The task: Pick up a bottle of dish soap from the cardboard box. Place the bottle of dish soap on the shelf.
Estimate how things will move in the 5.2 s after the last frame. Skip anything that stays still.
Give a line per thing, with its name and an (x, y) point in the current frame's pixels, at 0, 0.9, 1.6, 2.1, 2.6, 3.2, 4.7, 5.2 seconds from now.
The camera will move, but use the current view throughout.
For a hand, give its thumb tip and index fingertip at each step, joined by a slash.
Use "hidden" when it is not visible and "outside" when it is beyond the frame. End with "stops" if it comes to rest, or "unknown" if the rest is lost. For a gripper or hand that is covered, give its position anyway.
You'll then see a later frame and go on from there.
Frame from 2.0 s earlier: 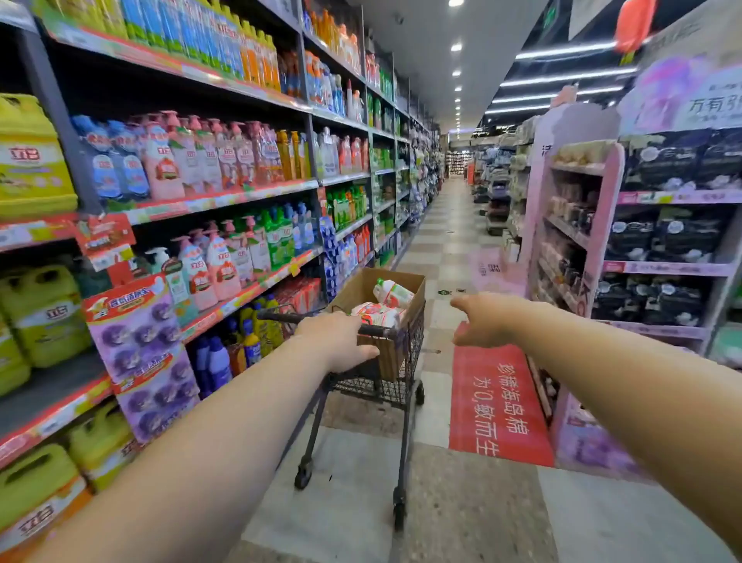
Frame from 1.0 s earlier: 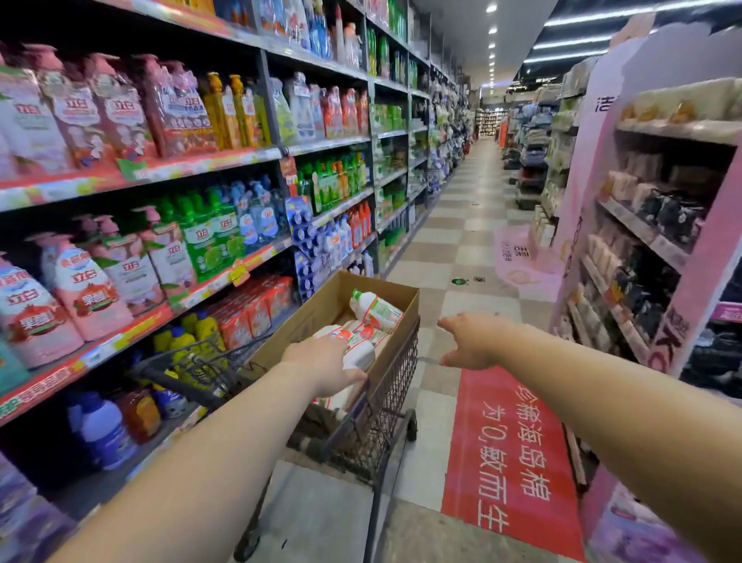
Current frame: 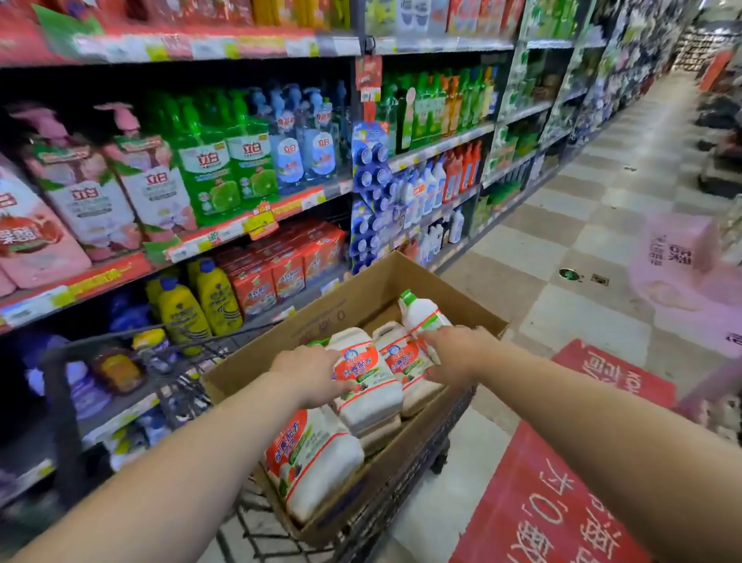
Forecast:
white dish soap jug with green pump: (363, 378) (363, 378) (358, 380) (364, 374) (352, 329) (275, 353) hidden hidden
left hand: (359, 382)/(341, 360) (360, 365)/(335, 356) (352, 364)/(323, 374) (360, 357)/(349, 360) (346, 324)/(333, 326) (267, 340)/(244, 357) unknown
right hand: (417, 369)/(415, 336) (393, 350)/(379, 335) (361, 363)/(366, 364) (364, 364)/(366, 365) (351, 323)/(345, 319) (269, 340)/(241, 340) unknown

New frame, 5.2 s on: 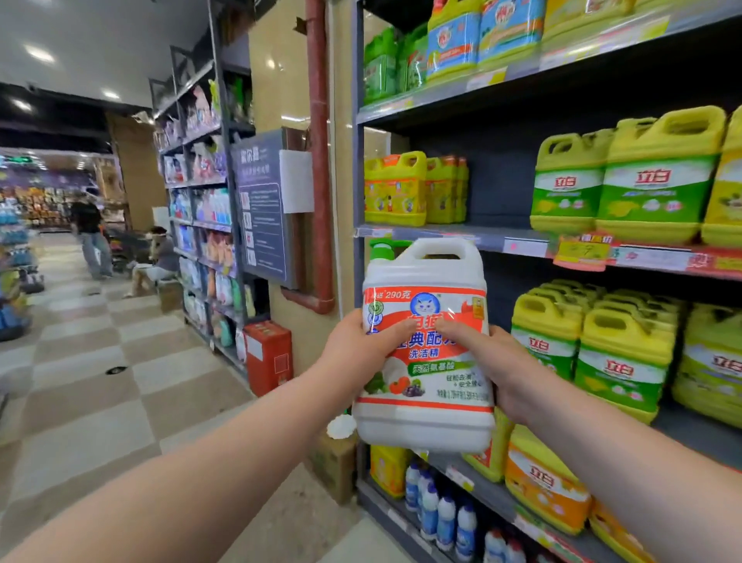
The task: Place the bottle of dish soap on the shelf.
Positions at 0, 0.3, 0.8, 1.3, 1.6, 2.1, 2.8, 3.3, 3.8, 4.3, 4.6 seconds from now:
white dish soap jug with green pump: (424, 346) (419, 295) (448, 225) (462, 182) (465, 179) (471, 188) (473, 189) (469, 188) (467, 184) (467, 184) hidden
left hand: (417, 320)/(402, 318) (407, 276)/(401, 279) (438, 211)/(434, 213) (453, 174)/(451, 175) (458, 175)/(456, 170) (467, 187)/(464, 179) (468, 188)/(463, 181) (469, 188)/(455, 170) (468, 214)/(471, 184) (509, 284)/(533, 239) (570, 393)/(638, 327)
right hand: (428, 328)/(437, 326) (418, 280)/(430, 283) (446, 213)/(457, 216) (458, 176)/(475, 175) (464, 178)/(479, 173) (471, 189)/(483, 182) (471, 192)/(486, 189) (471, 193)/(495, 180) (485, 211)/(503, 188) (527, 283)/(571, 249) (598, 406)/(710, 364)

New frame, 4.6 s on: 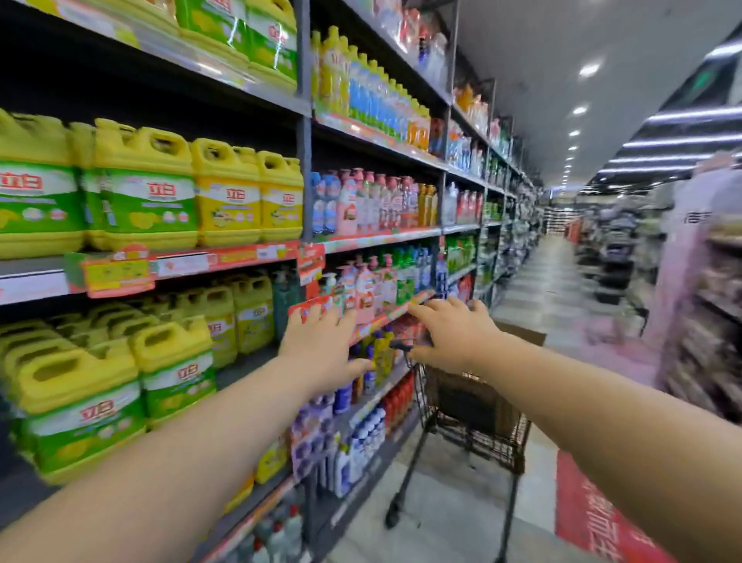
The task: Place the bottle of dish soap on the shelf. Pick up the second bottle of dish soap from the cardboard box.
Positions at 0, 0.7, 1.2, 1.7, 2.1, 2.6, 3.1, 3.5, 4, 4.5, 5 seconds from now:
white dish soap jug with green pump: hidden (512, 349) (512, 349) (512, 349) (512, 349) (512, 349) (512, 349) (510, 348) (509, 351) (513, 343) (498, 314)
left hand: (374, 358)/(354, 301) (515, 347)/(505, 314) (555, 355)/(544, 333) (588, 352)/(572, 336) (563, 340)/(548, 330) (518, 333)/(502, 326) (511, 336)/(495, 335) (508, 344)/(493, 346) (502, 344)/(496, 350) (506, 341)/(495, 345) (491, 311)/(483, 320)
right hand: (403, 346)/(405, 299) (551, 350)/(558, 324) (586, 352)/(590, 331) (616, 347)/(614, 332) (588, 332)/(583, 319) (541, 324)/(534, 317) (521, 335)/(513, 330) (509, 347)/(505, 335) (506, 349)/(506, 335) (511, 332)/(505, 324) (507, 300)/(494, 293)

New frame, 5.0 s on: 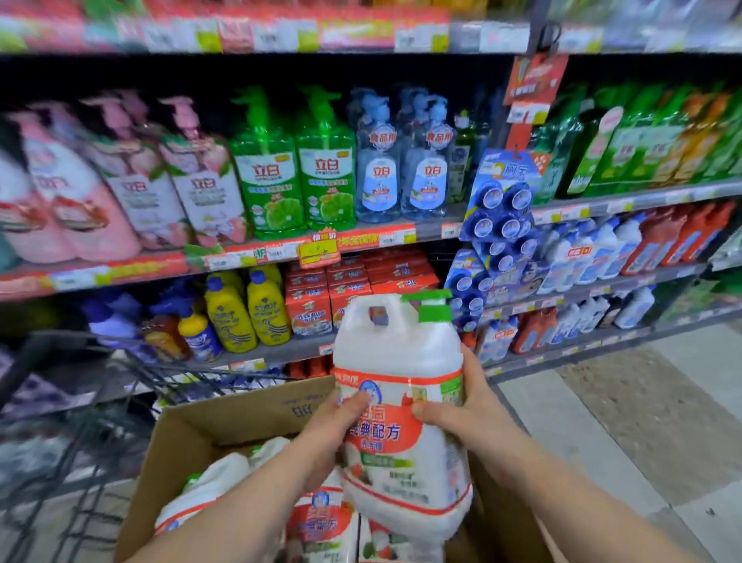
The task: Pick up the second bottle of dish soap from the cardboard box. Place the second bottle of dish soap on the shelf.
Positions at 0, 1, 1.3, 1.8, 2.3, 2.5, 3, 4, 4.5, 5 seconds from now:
white dish soap jug with green pump: (401, 416) outside hidden hidden hidden hidden hidden hidden hidden hidden
left hand: (370, 397)/(370, 391) outside unknown
right hand: (405, 418)/(428, 344) outside unknown

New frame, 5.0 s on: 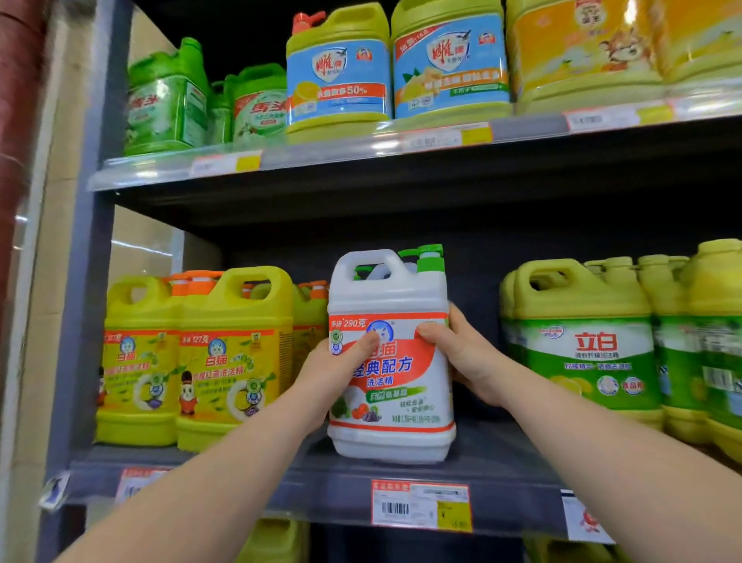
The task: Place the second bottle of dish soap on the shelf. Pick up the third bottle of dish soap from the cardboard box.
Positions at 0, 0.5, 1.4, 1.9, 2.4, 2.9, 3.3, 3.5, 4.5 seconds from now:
white dish soap jug with green pump: (391, 355) (383, 352) (379, 345) stops
left hand: (381, 330)/(376, 333) (375, 335)/(360, 328) (387, 393)/(374, 311) outside/(564, 458) unknown
right hand: (409, 332)/(414, 304) (407, 330)/(412, 312) (466, 387)/(456, 312) outside unknown

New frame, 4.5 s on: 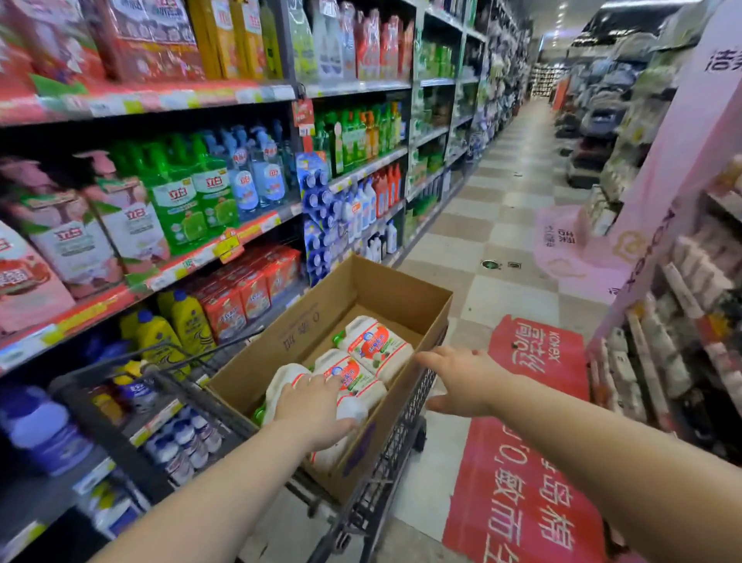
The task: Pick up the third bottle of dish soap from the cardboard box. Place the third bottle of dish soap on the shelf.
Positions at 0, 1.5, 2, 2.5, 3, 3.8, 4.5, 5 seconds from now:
white dish soap jug with green pump: (325, 432) (317, 426) (326, 413) (309, 362) (258, 335) outside hidden hidden
left hand: (357, 417)/(337, 380) (308, 401)/(272, 413) (311, 395)/(265, 412) (297, 345)/(287, 363) (261, 311)/(244, 323) outside unknown
right hand: (421, 398)/(411, 349) (313, 403)/(315, 388) (328, 385)/(320, 384) (320, 328)/(307, 333) (292, 297)/(260, 293) outside unknown

